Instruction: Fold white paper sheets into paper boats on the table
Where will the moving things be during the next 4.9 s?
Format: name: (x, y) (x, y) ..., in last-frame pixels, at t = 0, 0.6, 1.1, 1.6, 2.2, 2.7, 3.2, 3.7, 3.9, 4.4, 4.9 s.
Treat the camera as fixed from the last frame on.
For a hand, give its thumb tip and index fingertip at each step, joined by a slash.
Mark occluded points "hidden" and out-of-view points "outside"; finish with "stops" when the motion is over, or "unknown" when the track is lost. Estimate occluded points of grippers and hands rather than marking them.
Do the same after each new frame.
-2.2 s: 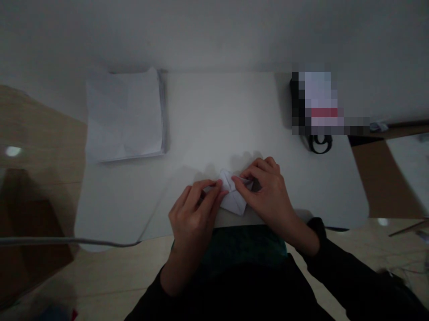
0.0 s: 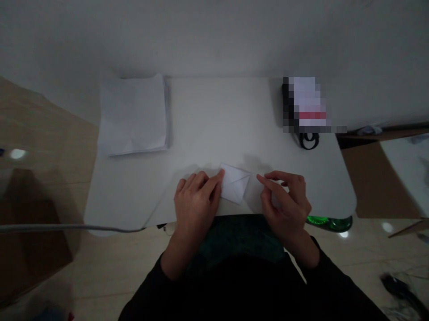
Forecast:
folded white paper: (231, 184) (226, 183) (233, 192) (232, 186) (230, 185) (226, 187) (239, 212) (224, 190) (223, 191) (223, 197) (221, 191)
left hand: (219, 182)/(222, 174) (202, 192)/(213, 184) (238, 201)/(232, 178) (233, 217)/(234, 198) (220, 206)/(231, 189) (209, 217)/(220, 205) (220, 222)/(205, 189) (219, 182)/(219, 179) (212, 191)/(218, 185) (212, 211)/(217, 203) (213, 196)/(212, 197)
right hand: (268, 188)/(256, 179) (239, 188)/(223, 183) (242, 189)/(225, 187) (247, 187)/(230, 187) (246, 187)/(229, 186) (229, 197)/(221, 183) (244, 228)/(231, 226) (233, 195)/(227, 190) (230, 209)/(224, 193) (238, 209)/(229, 204) (230, 190)/(234, 196)

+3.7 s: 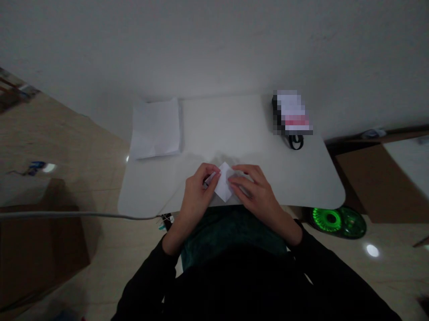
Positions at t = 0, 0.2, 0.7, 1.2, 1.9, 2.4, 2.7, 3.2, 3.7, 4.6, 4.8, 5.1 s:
folded white paper: (225, 182) (225, 184) (224, 189) (223, 184) (222, 188) (222, 187) (222, 185) (223, 189) (224, 188) (219, 190) (219, 191) (225, 205)
left hand: (220, 175)/(220, 173) (216, 185)/(221, 179) (216, 201)/(220, 193) (216, 188)/(215, 189) (219, 192)/(213, 199) (217, 194)/(210, 193) (218, 193)/(224, 191) (212, 205)/(226, 192) (207, 209)/(222, 193) (203, 208)/(217, 197) (197, 212)/(210, 201) (201, 191)/(209, 182)
right hand: (232, 185)/(227, 182) (231, 198)/(225, 185) (237, 198)/(229, 193) (231, 183)/(234, 188) (229, 187)/(234, 190) (228, 187)/(234, 190) (228, 187)/(235, 190) (232, 197)/(228, 191) (241, 197)/(234, 189) (221, 205)/(215, 190) (223, 206)/(217, 192) (232, 211)/(223, 213)

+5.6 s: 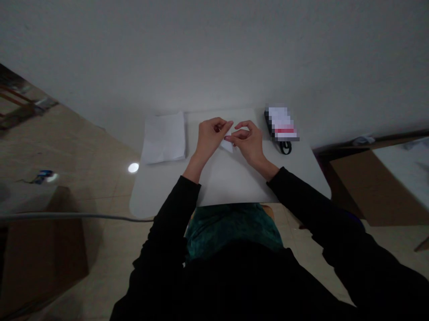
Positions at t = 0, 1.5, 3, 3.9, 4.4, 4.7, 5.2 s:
folded white paper: (227, 143) (222, 129) (231, 132) (228, 131) (226, 132) (227, 131) (230, 135)
left hand: (234, 121)/(230, 130) (219, 126)/(218, 135) (234, 139)/(226, 138) (231, 137)/(219, 140) (233, 142)/(224, 139) (232, 142)/(222, 138) (232, 141)/(221, 136)
right hand: (224, 135)/(236, 129) (222, 138)/(226, 146) (242, 119)/(238, 139) (228, 129)/(230, 134) (226, 133)/(228, 133) (228, 134)/(227, 133) (230, 135)/(229, 131)

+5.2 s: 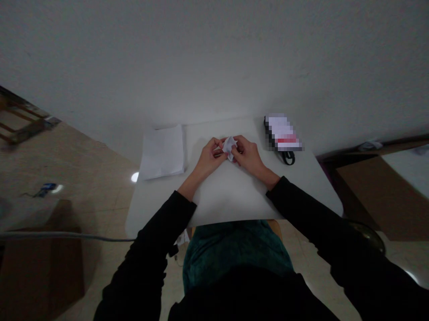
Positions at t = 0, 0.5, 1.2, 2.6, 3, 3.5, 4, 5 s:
folded white paper: (229, 147) (227, 147) (223, 142) (232, 153) (230, 152) (226, 151) (228, 143) (227, 157)
left hand: (231, 154)/(220, 149) (222, 145)/(224, 141) (228, 147)/(221, 136) (233, 150)/(231, 150) (230, 147)/(226, 151) (224, 143)/(222, 146) (229, 145)/(222, 150) (229, 145)/(227, 146)
right hand: (230, 147)/(228, 143) (231, 143)/(226, 140) (227, 150)/(221, 141) (230, 142)/(230, 146) (228, 142)/(231, 139) (222, 148)/(228, 156) (232, 139)/(233, 150) (225, 147)/(226, 149)

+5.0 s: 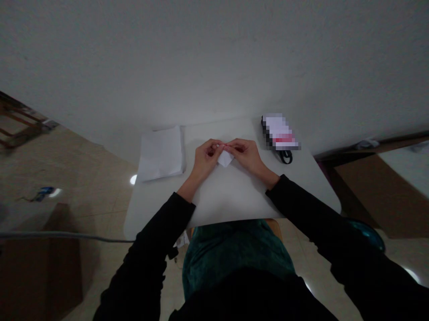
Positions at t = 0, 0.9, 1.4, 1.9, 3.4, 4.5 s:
folded white paper: (225, 157) (226, 142) (221, 137) (223, 141) (227, 153) (231, 157)
left hand: (226, 145)/(225, 146) (232, 149)/(225, 152) (226, 143)/(218, 146) (229, 147)/(225, 147) (229, 150)/(228, 150) (229, 156)/(231, 155)
right hand: (223, 147)/(224, 149) (226, 143)/(230, 148) (225, 144)/(229, 150) (226, 144)/(230, 152) (231, 149)/(230, 149) (235, 152)/(232, 154)

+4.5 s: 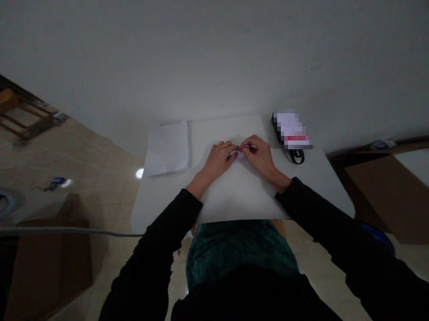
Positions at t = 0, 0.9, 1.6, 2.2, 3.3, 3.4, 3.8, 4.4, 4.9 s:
folded white paper: (238, 153) (238, 152) (239, 153) (237, 151) (235, 152) (234, 151) (228, 153) (212, 158) (212, 158)
left hand: (236, 153)/(239, 152) (241, 151)/(239, 151) (239, 151)/(240, 148) (236, 152)/(237, 151) (231, 151)/(233, 152) (227, 152)/(229, 153) (224, 154)/(225, 159) (198, 133)/(214, 137) (194, 133)/(218, 136)
right hand: (243, 149)/(240, 150) (244, 148)/(240, 150) (245, 147)/(240, 148) (244, 147)/(240, 148) (240, 148)/(236, 153) (240, 147)/(237, 154) (231, 153)/(232, 159) (214, 162)/(216, 165) (212, 160)/(213, 164)

